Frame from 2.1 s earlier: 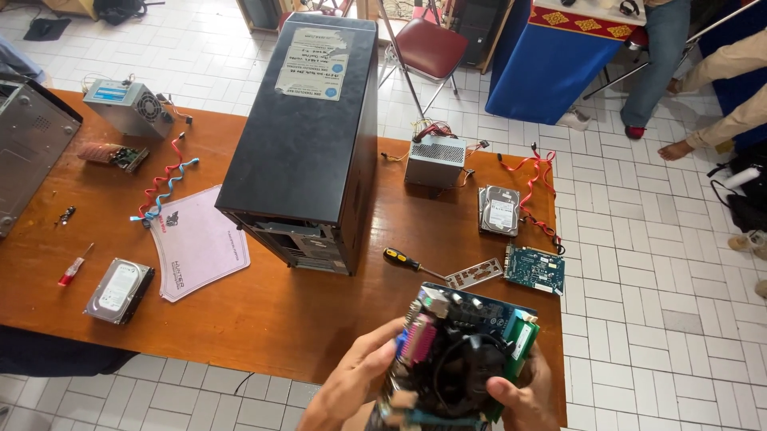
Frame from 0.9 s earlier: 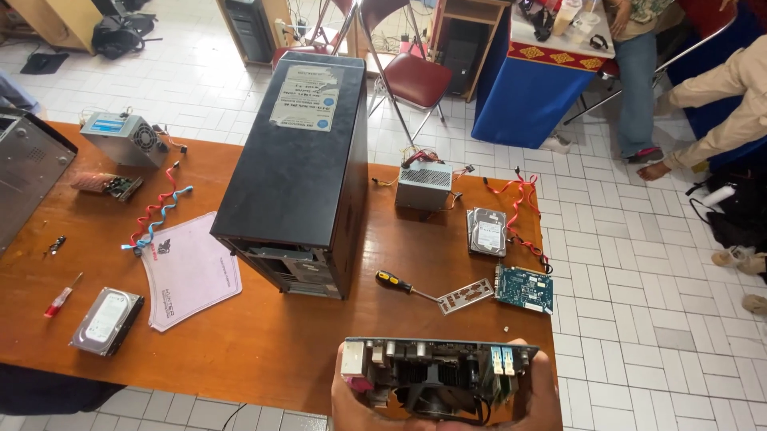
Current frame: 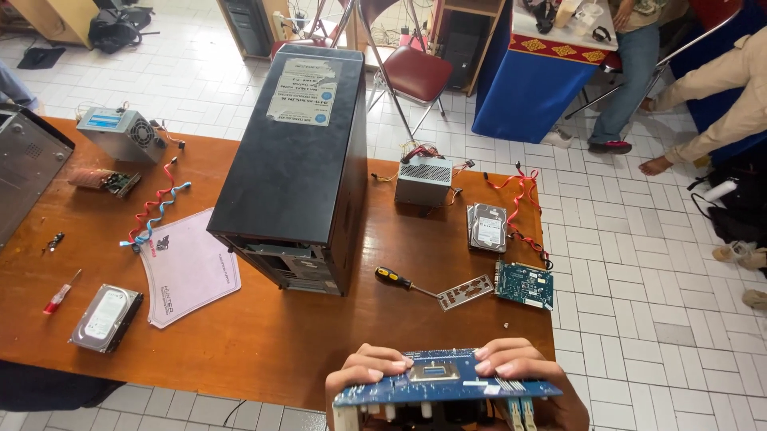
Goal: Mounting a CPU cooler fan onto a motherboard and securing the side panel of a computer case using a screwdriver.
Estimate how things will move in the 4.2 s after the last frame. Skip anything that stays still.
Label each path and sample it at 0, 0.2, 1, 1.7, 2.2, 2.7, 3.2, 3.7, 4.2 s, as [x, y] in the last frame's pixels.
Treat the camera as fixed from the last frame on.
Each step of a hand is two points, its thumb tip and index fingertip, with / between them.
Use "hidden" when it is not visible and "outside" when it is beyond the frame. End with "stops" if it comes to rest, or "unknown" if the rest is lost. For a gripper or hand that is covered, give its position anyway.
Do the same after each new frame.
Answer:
left hand: [397, 424]/[376, 376] [396, 424]/[375, 379] [439, 390]/[402, 327] [417, 383]/[404, 330] [399, 364]/[399, 332] [403, 363]/[394, 327] [409, 365]/[409, 333] [412, 359]/[410, 329] [409, 355]/[408, 328]
right hand: [487, 427]/[504, 370] [505, 426]/[512, 376] [474, 364]/[503, 313] [478, 365]/[505, 326] [476, 368]/[472, 350] [478, 364]/[468, 350] [487, 366]/[471, 357] [481, 360]/[474, 355] [472, 353]/[467, 339]

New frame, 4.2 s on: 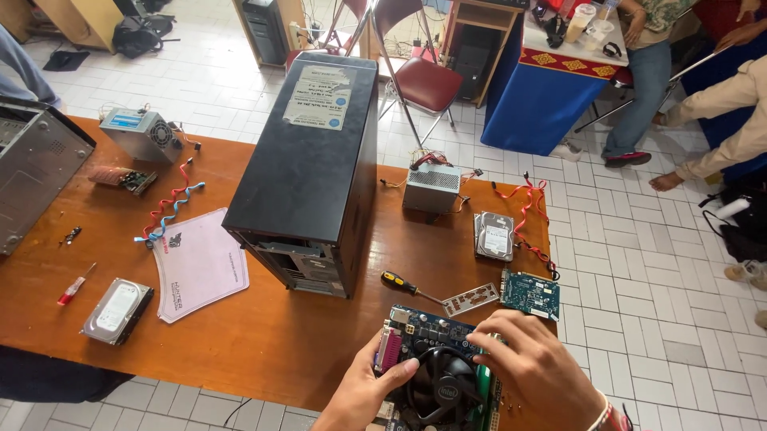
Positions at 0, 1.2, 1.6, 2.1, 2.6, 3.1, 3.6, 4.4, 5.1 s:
blue motherboard with black CPU cooler fan: [439, 378] [440, 378] [436, 374] [430, 370] [428, 370] [424, 375] [424, 366] [431, 372] [435, 373]
left hand: [415, 357]/[414, 332] [440, 370]/[432, 349] [436, 367]/[426, 345] [430, 362]/[417, 335] [427, 366]/[414, 336] [426, 370]/[414, 342] [403, 338]/[401, 327] [413, 333]/[414, 329] [421, 330]/[421, 327]
right hand: [477, 357]/[473, 344] [441, 347]/[446, 347] [439, 351]/[446, 343] [431, 349]/[434, 343] [429, 353]/[427, 343] [425, 356]/[421, 349] [434, 382]/[432, 360] [445, 382]/[427, 379] [441, 374]/[430, 371]

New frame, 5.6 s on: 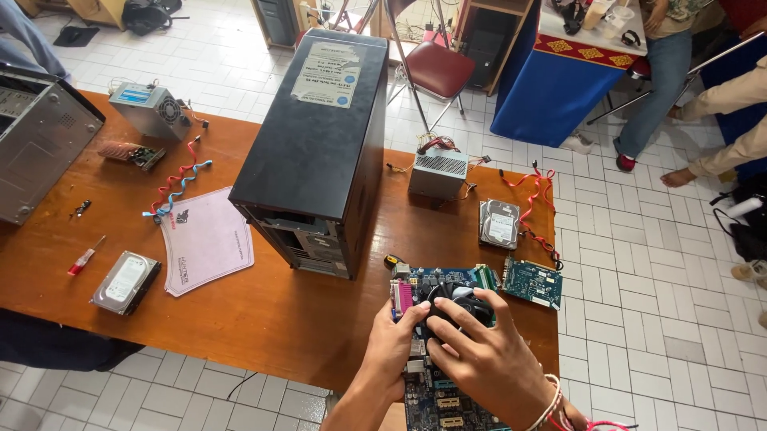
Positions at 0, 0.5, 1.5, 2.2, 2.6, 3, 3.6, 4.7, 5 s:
blue motherboard with black CPU cooler fan: [441, 342] [448, 342] [438, 306] [454, 331] [424, 314] [412, 302] [431, 306] [420, 298] [418, 302]
left hand: [425, 301]/[425, 302] [425, 306]/[424, 307] [400, 279]/[403, 276] [464, 330]/[420, 287] [426, 319]/[393, 281] [412, 304]/[382, 276] [430, 311]/[398, 285] [421, 305]/[389, 289] [419, 313]/[381, 293]
right hand: [437, 335]/[439, 345] [426, 351]/[429, 343] [519, 327]/[547, 291] [481, 344]/[492, 315] [447, 334]/[469, 306] [447, 334]/[452, 312] [466, 330]/[463, 320] [451, 317]/[455, 317] [445, 323]/[455, 326]

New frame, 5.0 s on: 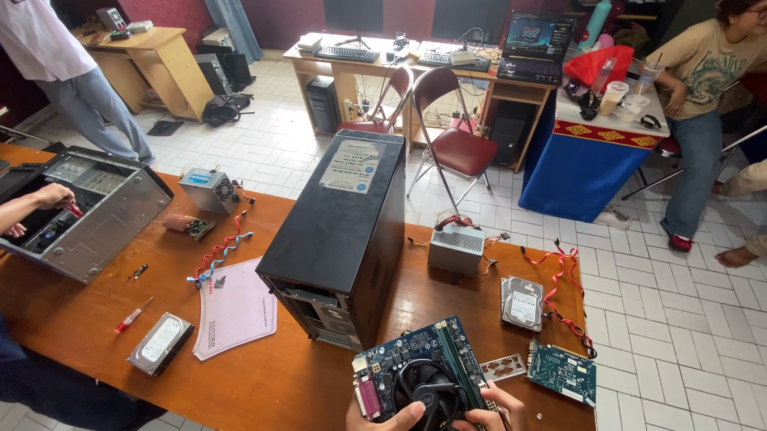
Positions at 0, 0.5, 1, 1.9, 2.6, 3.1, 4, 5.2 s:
blue motherboard with black CPU cooler fan: [424, 387] [424, 397] [422, 402] outside [446, 430] [448, 416] [448, 412] [442, 410]
left hand: [421, 399]/[388, 373] [420, 411]/[391, 378] [423, 422]/[399, 379] [428, 430]/[390, 386] [450, 430]/[407, 388] [435, 415]/[411, 391] [441, 415]/[400, 387] [443, 426]/[392, 398]
right hand: [454, 413]/[464, 418] outside/[467, 410] outside/[477, 424] outside/[484, 418] outside/[495, 413] outside [469, 430]/outside [477, 420]/[494, 427]

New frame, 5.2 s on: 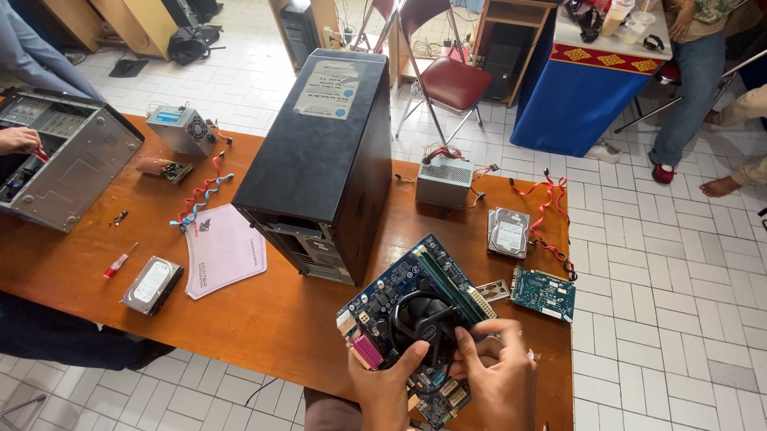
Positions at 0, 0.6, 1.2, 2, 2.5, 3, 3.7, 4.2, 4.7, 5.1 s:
blue motherboard with black CPU cooler fan: [424, 326] [429, 323] [433, 328] [439, 342] [446, 338] [456, 357] [462, 369] [455, 358] [460, 369] [460, 371]
left hand: [424, 338]/[377, 319] [428, 340]/[386, 319] [424, 332]/[394, 310] [422, 335]/[399, 315] [430, 334]/[404, 314] [435, 338]/[418, 316] [402, 316]/[427, 334] [405, 317]/[415, 318] [408, 324]/[420, 326] [403, 325]/[416, 320]
right hand: [458, 332]/[474, 338] [467, 332]/[469, 322] [467, 345]/[467, 321] [463, 352]/[475, 333] [488, 344]/[479, 335] [486, 383]/[492, 355] [493, 383]/[501, 370] [472, 392]/[468, 392] [453, 413]/[463, 416] [472, 413]/[467, 402]

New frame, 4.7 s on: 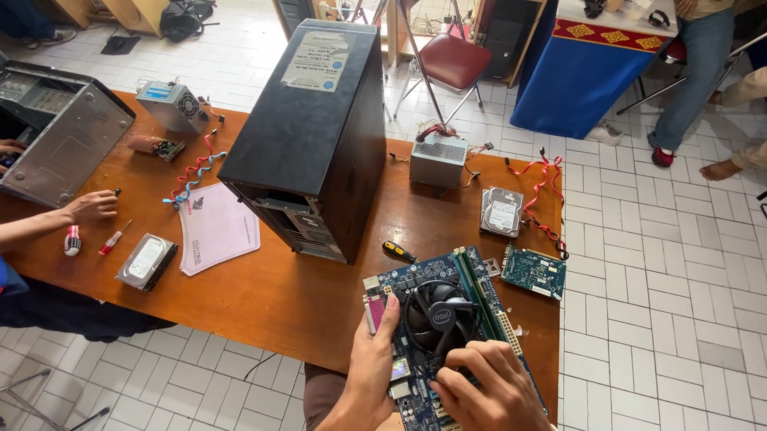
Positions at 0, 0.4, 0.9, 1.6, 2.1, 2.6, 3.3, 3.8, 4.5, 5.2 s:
blue motherboard with black CPU cooler fan: [442, 338] [441, 339] [443, 341] [447, 341] [448, 343] [449, 345] [448, 350] [449, 358] [441, 352] [431, 345]
right hand: [433, 379]/[443, 381] [452, 378]/[447, 368] [461, 382]/[449, 365] [481, 385]/[476, 377] [480, 398]/[480, 368] [490, 334]/[487, 316] [491, 323]/[493, 312] [492, 335]/[487, 322] [498, 338]/[502, 327] [456, 375]/[446, 366]

